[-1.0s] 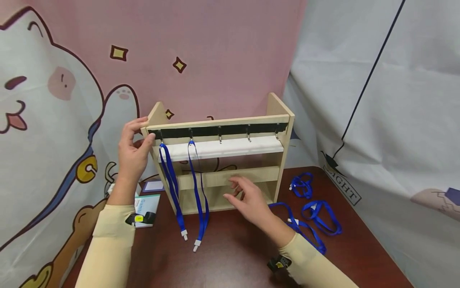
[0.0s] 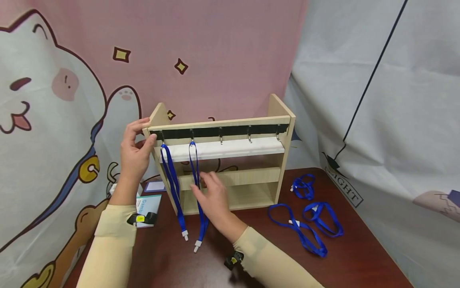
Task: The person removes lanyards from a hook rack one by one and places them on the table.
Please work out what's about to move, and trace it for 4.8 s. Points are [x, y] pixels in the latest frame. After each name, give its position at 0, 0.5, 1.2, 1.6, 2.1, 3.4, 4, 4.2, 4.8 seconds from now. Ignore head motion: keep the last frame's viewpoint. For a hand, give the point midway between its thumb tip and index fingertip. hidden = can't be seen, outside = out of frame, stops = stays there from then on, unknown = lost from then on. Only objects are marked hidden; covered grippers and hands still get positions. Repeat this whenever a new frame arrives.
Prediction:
blue lanyard with white clip: [198, 196] [198, 186] [200, 186] [202, 185] [202, 177] [241, 192] [260, 202] [265, 204] [270, 209]
right hand: [199, 181] [197, 183] [200, 183] [203, 180] [205, 169] [242, 174] [263, 185] [269, 187] [272, 192]

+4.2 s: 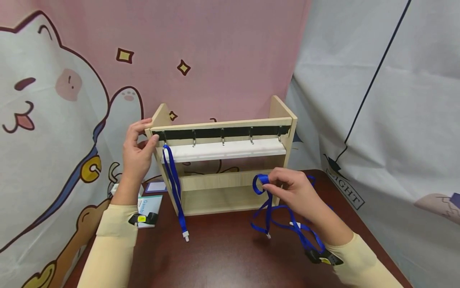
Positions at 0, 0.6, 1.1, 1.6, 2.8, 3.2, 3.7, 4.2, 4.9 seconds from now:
blue lanyard with white clip: [267, 205] [270, 210] [263, 220] [263, 232] [262, 243] stops
right hand: [271, 188] [274, 193] [268, 204] [274, 222] [272, 240] [270, 241] [268, 236] [254, 222] [206, 187]

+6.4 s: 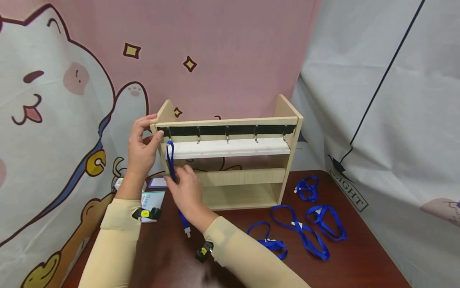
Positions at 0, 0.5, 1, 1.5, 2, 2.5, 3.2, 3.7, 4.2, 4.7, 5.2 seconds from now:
blue lanyard with white clip: [174, 178] [175, 179] [176, 196] [179, 197] [184, 195] [202, 199] [223, 197] [226, 200] [219, 208] [221, 218] [224, 229]
right hand: [172, 174] [176, 173] [177, 165] [180, 164] [187, 165] [203, 169] [225, 167] [227, 171] [222, 178] [228, 191] [234, 199]

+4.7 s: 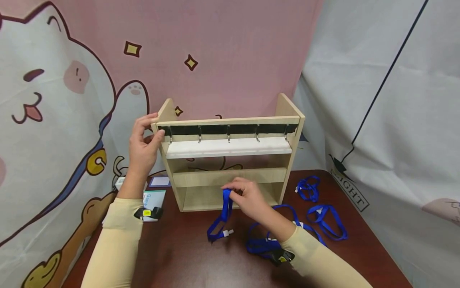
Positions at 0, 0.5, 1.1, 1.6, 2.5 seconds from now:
blue lanyard with white clip: [223, 218] [226, 228] [224, 236] [222, 239] [221, 241]
right hand: [229, 191] [235, 199] [231, 214] [226, 219] [228, 223]

